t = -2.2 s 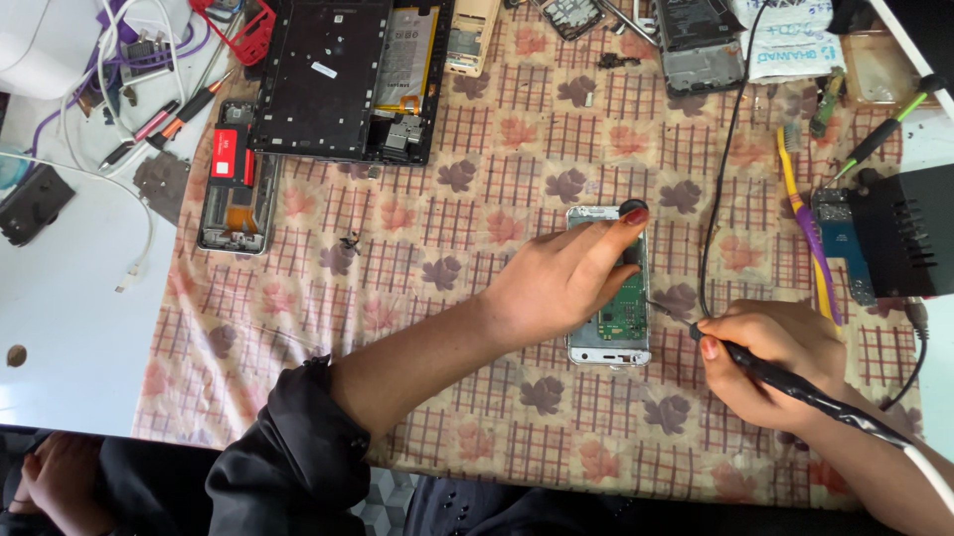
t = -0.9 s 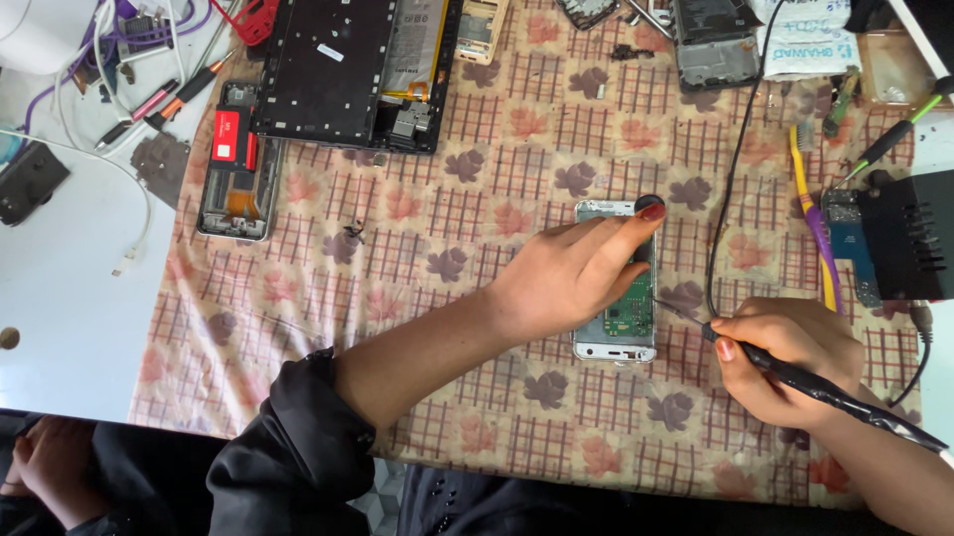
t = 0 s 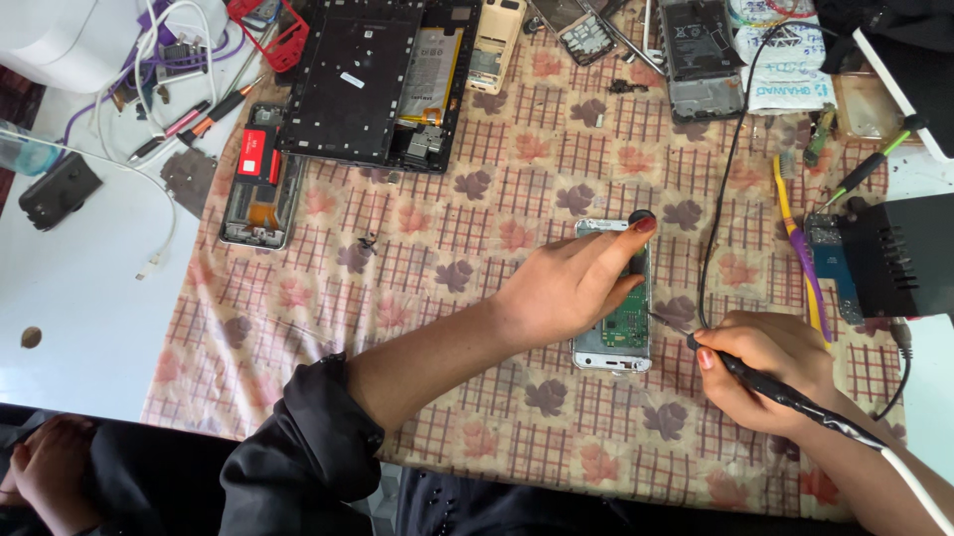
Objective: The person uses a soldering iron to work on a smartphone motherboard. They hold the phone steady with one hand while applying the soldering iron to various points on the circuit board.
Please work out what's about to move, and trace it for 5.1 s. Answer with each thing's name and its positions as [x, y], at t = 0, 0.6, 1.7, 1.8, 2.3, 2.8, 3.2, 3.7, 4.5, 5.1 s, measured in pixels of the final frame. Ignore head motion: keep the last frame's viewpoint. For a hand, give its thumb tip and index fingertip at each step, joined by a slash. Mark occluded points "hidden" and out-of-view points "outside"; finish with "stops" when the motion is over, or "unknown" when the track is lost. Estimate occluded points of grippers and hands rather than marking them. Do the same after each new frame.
black soldering iron: [768, 384] [795, 327] [786, 348] [794, 345] [785, 346] [779, 354] [780, 352] [778, 355] [789, 325] [804, 305]
left hand: [635, 278]/[645, 222] [637, 281]/[648, 222] [637, 284]/[648, 229] [637, 284]/[645, 229] [639, 283]/[645, 230] [637, 281]/[644, 229] [637, 281]/[646, 228] [638, 291]/[652, 248] [638, 295]/[644, 225] [634, 295]/[642, 227]
right hand: [700, 349]/[705, 337] [723, 317]/[720, 316] [713, 327]/[720, 318] [719, 323]/[726, 315] [716, 327]/[720, 317] [709, 331]/[717, 322] [713, 329]/[718, 320] [708, 331]/[716, 322] [722, 317]/[723, 315] [737, 306]/[736, 305]

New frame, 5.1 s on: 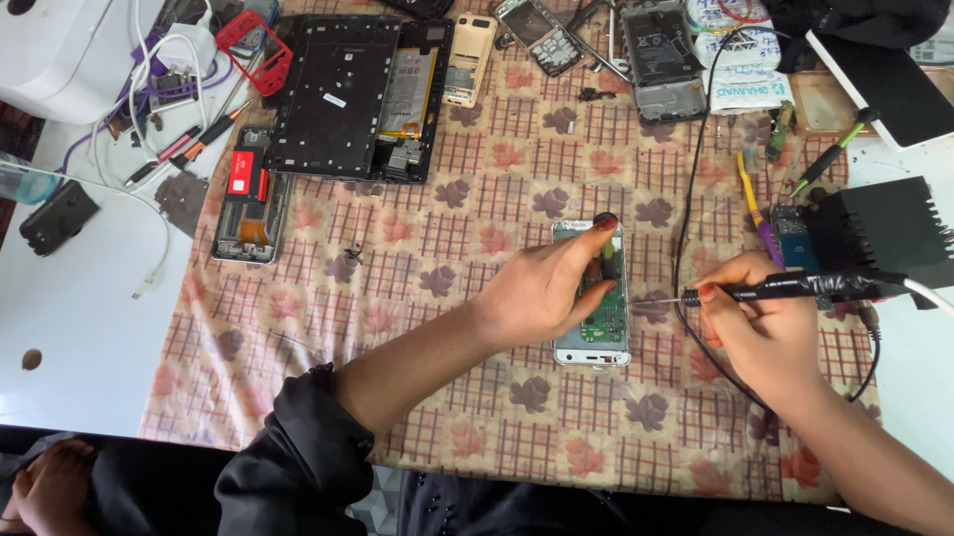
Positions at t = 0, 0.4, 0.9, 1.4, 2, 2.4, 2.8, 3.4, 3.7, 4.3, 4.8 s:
black soldering iron: [766, 289] [757, 305] [748, 334] [758, 318] [748, 328] [744, 346] [747, 332] [745, 335] [726, 370] [734, 349] [739, 341]
green and black screwdriver: [608, 252] [610, 250] [610, 250] [609, 251] [605, 250] [592, 238] stops
left hand: [607, 287]/[606, 220] [609, 286]/[611, 219] [608, 286]/[613, 219] [609, 284]/[613, 219] [611, 285]/[609, 217] [596, 276]/[581, 195] [594, 272]/[578, 189] stops
right hand: [706, 293]/[705, 293] [695, 305]/[696, 305] [677, 318]/[689, 318] [695, 314]/[697, 315] [683, 318]/[686, 316] [675, 326]/[682, 319] [682, 320]/[687, 315] [681, 325]/[684, 317] [670, 344]/[678, 335] [670, 328]/[677, 321] [671, 324]/[678, 317]

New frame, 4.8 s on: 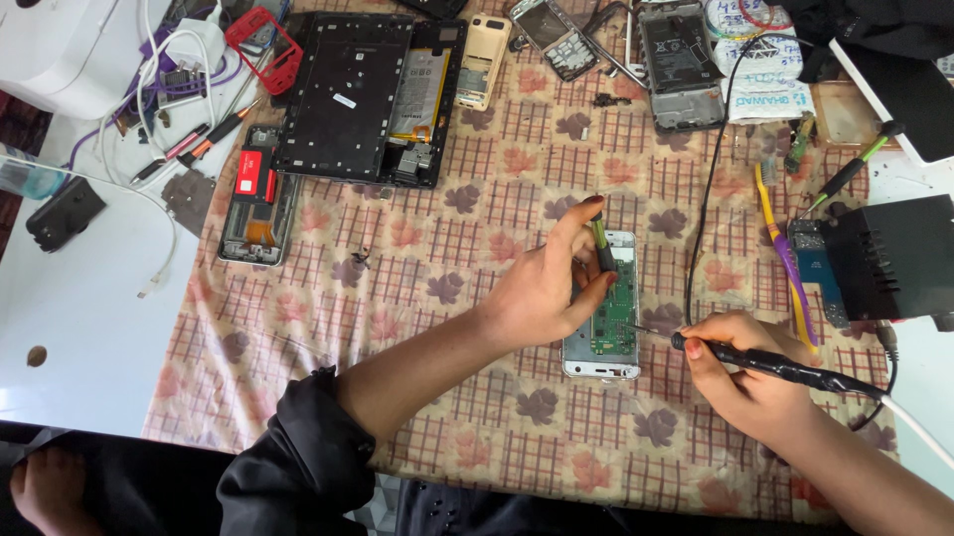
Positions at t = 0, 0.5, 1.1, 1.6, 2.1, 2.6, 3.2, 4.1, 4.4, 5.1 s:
black soldering iron: [757, 360] [745, 373] [767, 323] [759, 335] [752, 341] [735, 378] [763, 333] [714, 418] [717, 414] [744, 375]
right hand: [686, 340]/[693, 333] [679, 350]/[690, 341] [702, 324]/[699, 320] [693, 333]/[692, 332] [688, 334]/[692, 329] [668, 354]/[678, 342] [701, 334]/[700, 332] [661, 380]/[670, 370] [663, 379]/[669, 366] [673, 348]/[683, 343]

